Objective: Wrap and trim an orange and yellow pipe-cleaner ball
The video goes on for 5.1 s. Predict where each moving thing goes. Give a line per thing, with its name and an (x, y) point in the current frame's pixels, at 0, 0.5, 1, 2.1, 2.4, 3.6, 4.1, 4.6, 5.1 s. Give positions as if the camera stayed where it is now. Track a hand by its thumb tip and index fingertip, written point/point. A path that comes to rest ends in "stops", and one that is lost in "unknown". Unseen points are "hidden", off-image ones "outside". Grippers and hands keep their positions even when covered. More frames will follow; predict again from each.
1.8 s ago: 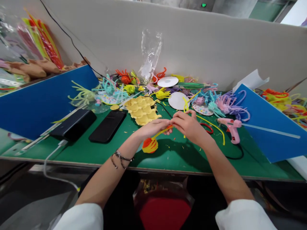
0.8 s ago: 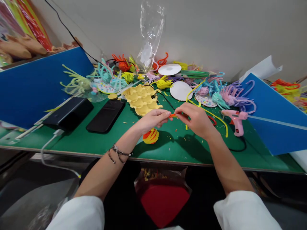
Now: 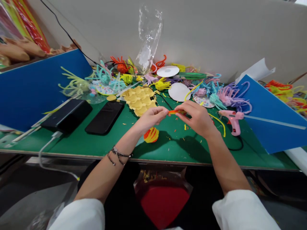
orange and yellow pipe-cleaner ball with stem: (151, 135) (151, 132) (150, 130) (152, 132) (152, 131) (153, 128) (150, 127) (150, 129) (161, 126)
red and yellow handled scissors: (202, 122) (199, 123) (198, 122) (187, 120) (185, 121) (186, 122) (196, 124) (200, 126) (214, 131)
left hand: (171, 110)/(168, 117) (165, 105)/(165, 111) (161, 102)/(163, 107) (166, 105)/(164, 109) (166, 107)/(166, 110) (169, 109)/(168, 113) (163, 104)/(163, 108) (166, 105)/(164, 109) (181, 111)/(177, 114)
right hand: (176, 114)/(174, 113) (199, 115)/(202, 120) (201, 124)/(199, 123) (180, 119)/(186, 118) (177, 123)/(185, 125) (177, 123)/(185, 128) (189, 124)/(191, 128) (198, 122)/(198, 124) (177, 110)/(175, 111)

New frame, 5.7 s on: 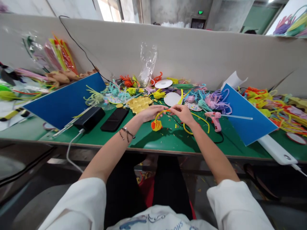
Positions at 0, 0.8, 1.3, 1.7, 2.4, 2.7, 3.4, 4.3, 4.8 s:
left hand: (166, 109)/(168, 109) (169, 107)/(167, 113) (167, 107)/(164, 113) (165, 109)/(165, 116) (163, 110)/(163, 115) (163, 111)/(163, 116) (163, 109)/(164, 114) (167, 116)/(167, 119) (165, 109)/(166, 112)
right hand: (169, 109)/(169, 111) (165, 107)/(167, 109) (168, 108)/(168, 110) (165, 110)/(165, 113) (168, 111)/(169, 110) (167, 112)/(167, 114) (166, 111)/(166, 114) (168, 112)/(166, 112) (166, 115)/(164, 114)

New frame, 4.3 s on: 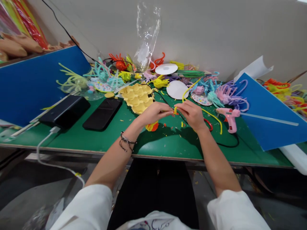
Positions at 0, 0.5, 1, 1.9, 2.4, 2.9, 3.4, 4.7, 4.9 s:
left hand: (175, 113)/(173, 117) (173, 103)/(172, 107) (173, 110)/(173, 110) (169, 110)/(166, 114) (170, 105)/(170, 111) (168, 109)/(164, 116) (171, 107)/(170, 114) (171, 106)/(168, 114) (168, 103)/(164, 111)
right hand: (177, 109)/(173, 108) (172, 110)/(169, 109) (177, 106)/(175, 107) (172, 111)/(171, 113) (172, 110)/(169, 110) (169, 112)/(169, 113) (172, 109)/(170, 111) (171, 108)/(171, 110) (169, 110)/(167, 110)

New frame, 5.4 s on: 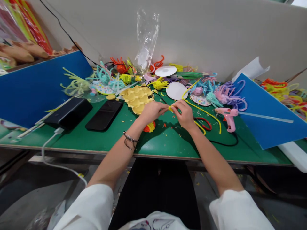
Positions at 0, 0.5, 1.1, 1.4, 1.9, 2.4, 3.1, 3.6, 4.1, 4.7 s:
left hand: (169, 109)/(164, 115) (167, 106)/(167, 110) (170, 111)/(170, 107) (170, 111)/(170, 109) (170, 112)/(170, 109) (170, 109)/(165, 111) stops
right hand: (170, 106)/(170, 109) (170, 106)/(172, 106) (170, 108)/(172, 110) (170, 109)/(170, 110) (170, 110)/(170, 111) (168, 110)/(171, 113) (170, 110)/(169, 119) (170, 108)/(171, 118) (166, 113)/(169, 118) (168, 111)/(169, 119)

